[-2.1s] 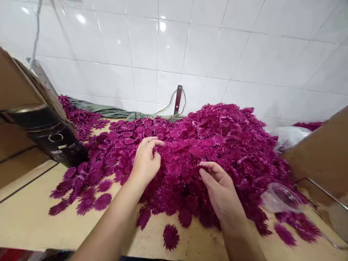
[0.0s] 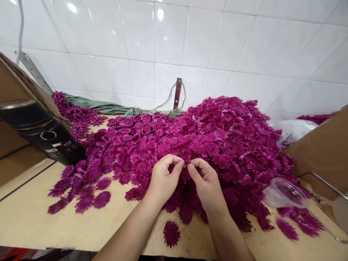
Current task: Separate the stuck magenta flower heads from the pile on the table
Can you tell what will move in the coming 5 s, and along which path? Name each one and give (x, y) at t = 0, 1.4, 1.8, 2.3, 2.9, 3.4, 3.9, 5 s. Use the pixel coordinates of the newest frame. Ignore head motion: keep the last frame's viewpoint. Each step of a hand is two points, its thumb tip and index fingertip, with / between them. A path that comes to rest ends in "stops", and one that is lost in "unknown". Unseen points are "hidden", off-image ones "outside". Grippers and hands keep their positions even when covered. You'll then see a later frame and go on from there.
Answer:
magenta flower head: (185, 166) (182, 169) (177, 164) (190, 158) (191, 163) (156, 138) (151, 132) hidden
left hand: (183, 163)/(184, 166) (189, 157)/(175, 171) (181, 156)/(165, 172) (186, 157)/(189, 155) (199, 164)/(200, 159) (164, 136)/(165, 139) (148, 132)/(153, 131) (145, 120)/(145, 121)
right hand: (187, 165)/(187, 171) (182, 167)/(183, 168) (207, 149)/(208, 154) (196, 155)/(192, 158) (195, 155)/(198, 169) (194, 168)/(199, 178) (213, 147)/(212, 139) (223, 158)/(216, 160)

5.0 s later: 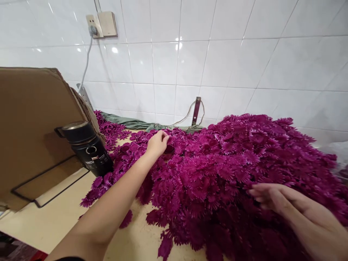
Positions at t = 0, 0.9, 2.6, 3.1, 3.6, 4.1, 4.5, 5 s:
magenta flower head: hidden hidden hidden hidden (219, 203) (213, 200) (213, 204) (214, 193)
left hand: (167, 137)/(167, 138) (210, 193)/(215, 189) (229, 205)/(232, 206) (234, 209)/(238, 201) (224, 203)/(220, 220) (214, 195)/(205, 217) (211, 197)/(202, 214) (208, 192)/(213, 188)
right hand: (263, 192)/(250, 190) (218, 189)/(215, 190) unknown

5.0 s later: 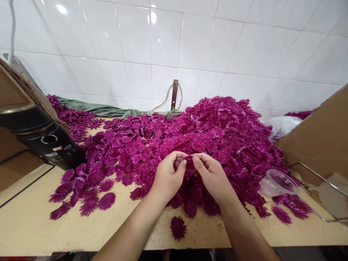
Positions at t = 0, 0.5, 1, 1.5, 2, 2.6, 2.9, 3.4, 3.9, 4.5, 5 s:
magenta flower head: (189, 162) (185, 167) (185, 166) (184, 167) (186, 165) hidden hidden hidden hidden hidden hidden
left hand: (184, 162)/(188, 158) (184, 159)/(183, 166) (182, 158)/(183, 164) (183, 160)/(182, 166) (183, 160)/(183, 158) (185, 140)/(198, 138) (172, 136)/(189, 129) (159, 125)/(186, 113) (179, 122)/(189, 114) (171, 129)/(190, 121) (175, 126)/(191, 118)
right hand: (192, 157)/(189, 162) (188, 166)/(189, 176) (188, 170)/(187, 174) (187, 172)/(188, 176) (186, 166)/(183, 168) (187, 150)/(181, 133) (176, 131)/(172, 124) (167, 136)/(167, 116) (200, 115)/(188, 115) (179, 144)/(179, 121) (171, 157)/(173, 125)

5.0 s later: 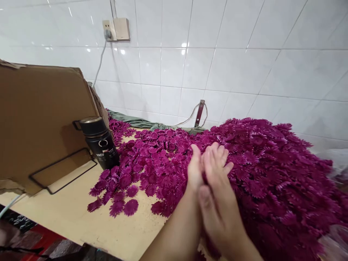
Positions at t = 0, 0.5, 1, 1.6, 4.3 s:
left hand: (205, 147)/(222, 141) (201, 156)/(202, 148) (214, 159)/(221, 155) (221, 164)/(227, 157) unknown
right hand: (204, 178)/(206, 146) (206, 167)/(197, 153) (223, 169)/(215, 151) (220, 161)/(218, 146) (194, 151)/(189, 136)

